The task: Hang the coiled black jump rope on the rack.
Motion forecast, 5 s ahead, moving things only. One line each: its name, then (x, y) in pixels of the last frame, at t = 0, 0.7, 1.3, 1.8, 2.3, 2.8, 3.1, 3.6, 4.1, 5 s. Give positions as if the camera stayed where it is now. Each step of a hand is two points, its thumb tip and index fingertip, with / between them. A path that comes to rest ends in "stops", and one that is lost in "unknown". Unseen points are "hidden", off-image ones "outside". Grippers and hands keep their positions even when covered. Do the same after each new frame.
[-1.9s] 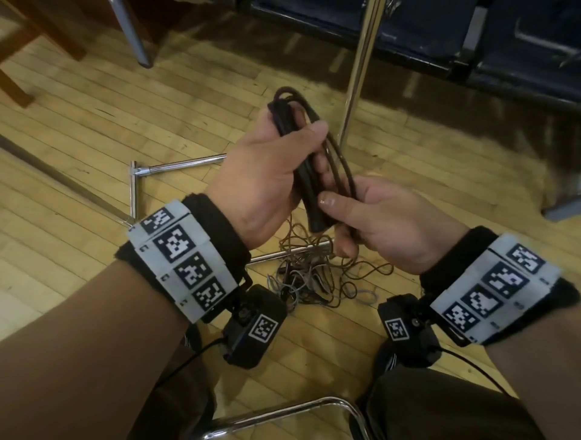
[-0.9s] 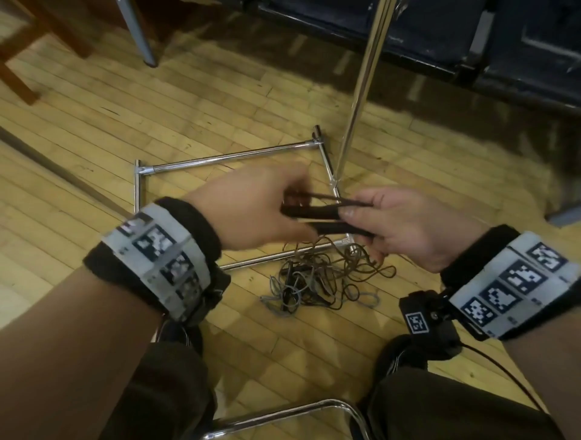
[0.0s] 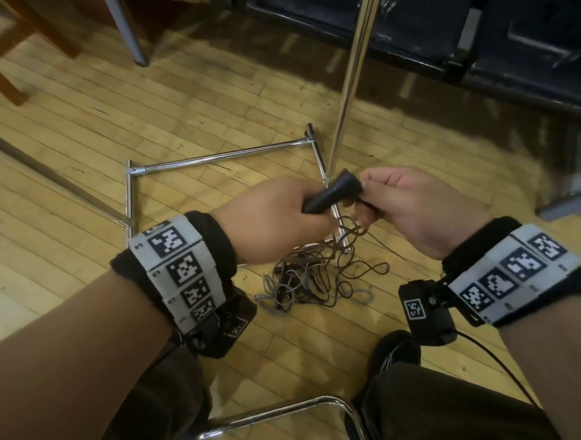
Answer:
black jump rope: (329, 195) (342, 240) (300, 201) (349, 236) (279, 149) (342, 248) (321, 178) (297, 209) (316, 242) (305, 192)
left hand: (336, 220)/(327, 222) (343, 256)/(332, 262) (286, 213)/(285, 215) (341, 255)/(329, 259) (282, 176)/(278, 179) (331, 260)/(317, 267) (329, 216)/(316, 216) (278, 223)/(276, 218) (299, 245)/(301, 242) (320, 222)/(308, 204)
right hand: (353, 185)/(343, 209) (340, 193)/(337, 204) (311, 223)/(320, 237) (332, 172)/(341, 206) (311, 205)/(317, 230) (325, 207)/(334, 217) (329, 179)/(318, 197) (308, 240)/(300, 240) (305, 248)/(309, 229) (299, 206)/(304, 198)

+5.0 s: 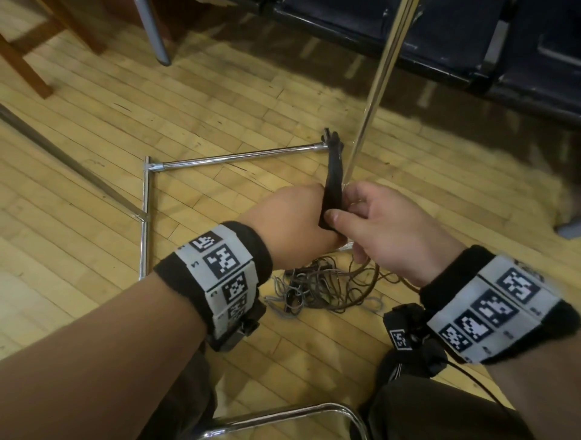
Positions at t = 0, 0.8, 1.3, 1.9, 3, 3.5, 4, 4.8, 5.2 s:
black jump rope: (331, 198) (331, 198) (328, 162) (313, 157) (333, 239) (325, 179) (327, 172) (320, 195) (336, 209)
left hand: (345, 228)/(333, 209) (334, 242)/(332, 233) (352, 183)/(345, 194) (334, 184)/(325, 182) (325, 247)/(327, 241) (327, 228)/(336, 188) (341, 208)/(342, 194) (329, 231)/(321, 201) (366, 188)/(352, 197)
right hand: (325, 211)/(329, 203) (327, 212)/(333, 217) (351, 207)/(342, 206) (328, 238)/(321, 177) (345, 234)/(348, 248) (348, 239)/(350, 259) (347, 230)/(340, 243) (339, 234)/(343, 255) (337, 231)/(338, 244)

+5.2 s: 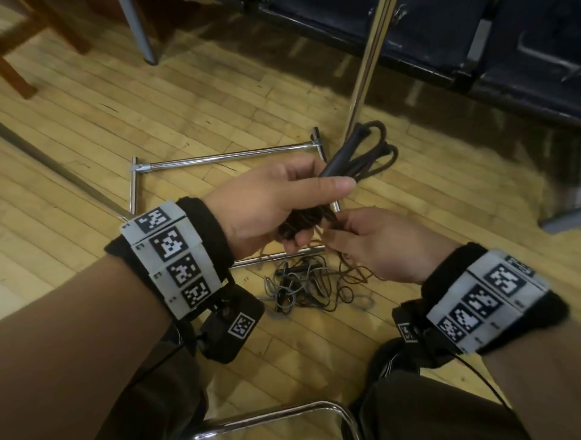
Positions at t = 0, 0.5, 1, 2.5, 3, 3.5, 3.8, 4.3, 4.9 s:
black jump rope: (318, 207) (343, 263) (307, 235) (303, 216) (312, 189) (334, 261) (312, 243) (304, 177) (313, 239)
left hand: (345, 186)/(333, 195) (348, 278)/(330, 264) (318, 243)/(294, 231) (316, 231)/(292, 229) (333, 204)/(319, 194) (344, 289)/(340, 270) (317, 262)/(304, 251) (325, 198)/(320, 179) (321, 258)/(312, 248)
right hand: (320, 229)/(322, 243) (334, 236)/(336, 236) (312, 244)/(323, 246) (322, 228)/(323, 231) (331, 209)/(327, 221) (330, 248)/(330, 244) (326, 224)/(337, 228) (323, 223)/(328, 242) (327, 226)/(332, 235)

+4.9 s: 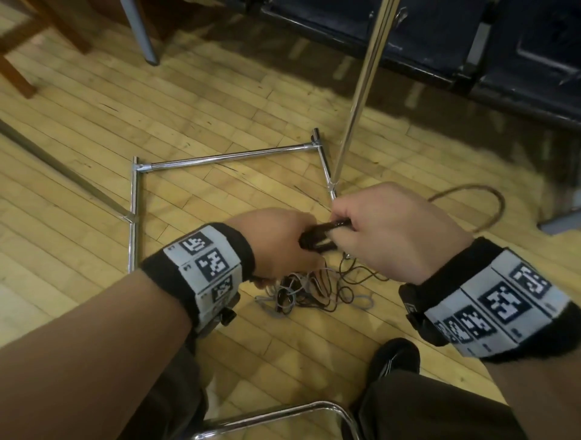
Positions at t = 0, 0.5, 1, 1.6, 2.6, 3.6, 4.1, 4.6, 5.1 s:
black jump rope: (315, 239) (312, 212) (320, 237) (317, 220) (318, 215) (331, 224) (328, 220) (331, 222) (331, 216)
left hand: (323, 258)/(314, 247) (352, 172)/(343, 201) (329, 254)/(324, 246) (359, 190)/(351, 206) (346, 225)/(323, 215) (342, 236)/(336, 226) (341, 236)/(337, 215) (348, 235)/(344, 212) (349, 230)/(351, 213)
right hand: (329, 225)/(334, 234) (331, 217)/(332, 234) (333, 224)/(350, 238) (337, 232)/(333, 246) (338, 206)/(323, 207) (345, 229)/(334, 214) (348, 215)/(333, 205) (335, 206)/(328, 195) (335, 201)/(332, 187)

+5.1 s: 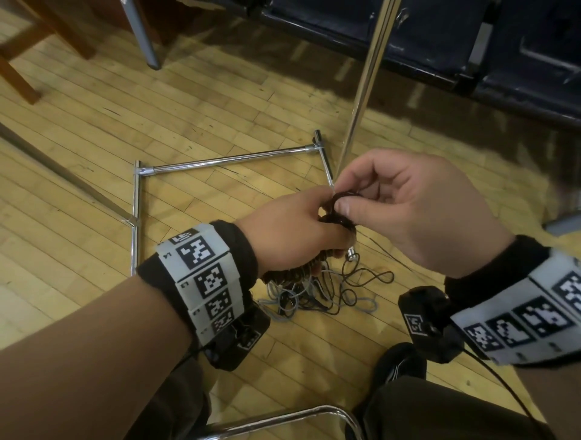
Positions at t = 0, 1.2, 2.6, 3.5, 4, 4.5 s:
black jump rope: (334, 220) (331, 223) (316, 213) (323, 207) (323, 194) (353, 229)
left hand: (352, 233)/(354, 216) (346, 238)/(340, 204) (328, 231)/(321, 201) (334, 221)/(331, 182) (342, 206)/(333, 173) (345, 196)/(366, 176)
right hand: (338, 205)/(334, 191) (345, 200)/(345, 203) (339, 206)/(331, 213) (346, 200)/(335, 186) (337, 175)/(322, 167) (362, 165)/(338, 166)

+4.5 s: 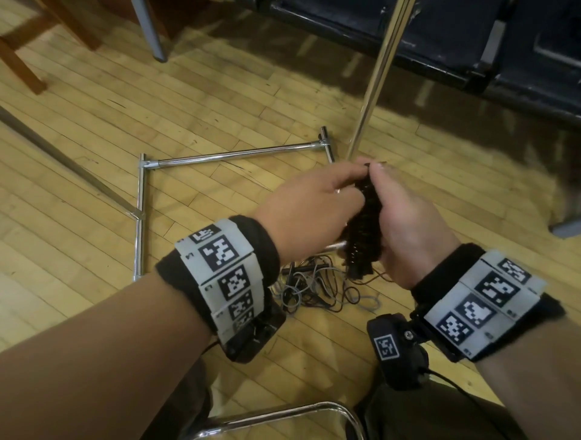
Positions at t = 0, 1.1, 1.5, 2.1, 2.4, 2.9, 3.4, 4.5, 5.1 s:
black jump rope: (363, 227) (359, 243) (360, 238) (354, 212) (346, 208) (355, 215) (342, 220) hidden hidden
left hand: (356, 193)/(378, 173) (333, 192)/(335, 197) (323, 186)/(322, 193) (298, 173)/(303, 172) (295, 167)/(294, 164) (338, 196)/(341, 155) (341, 243)/(342, 225) unknown
right hand: (374, 161)/(350, 162) (341, 178)/(316, 186) (336, 179)/(322, 186) (320, 219)/(321, 186) (323, 211)/(324, 196) (353, 171)/(339, 174) (362, 162)/(348, 170) unknown

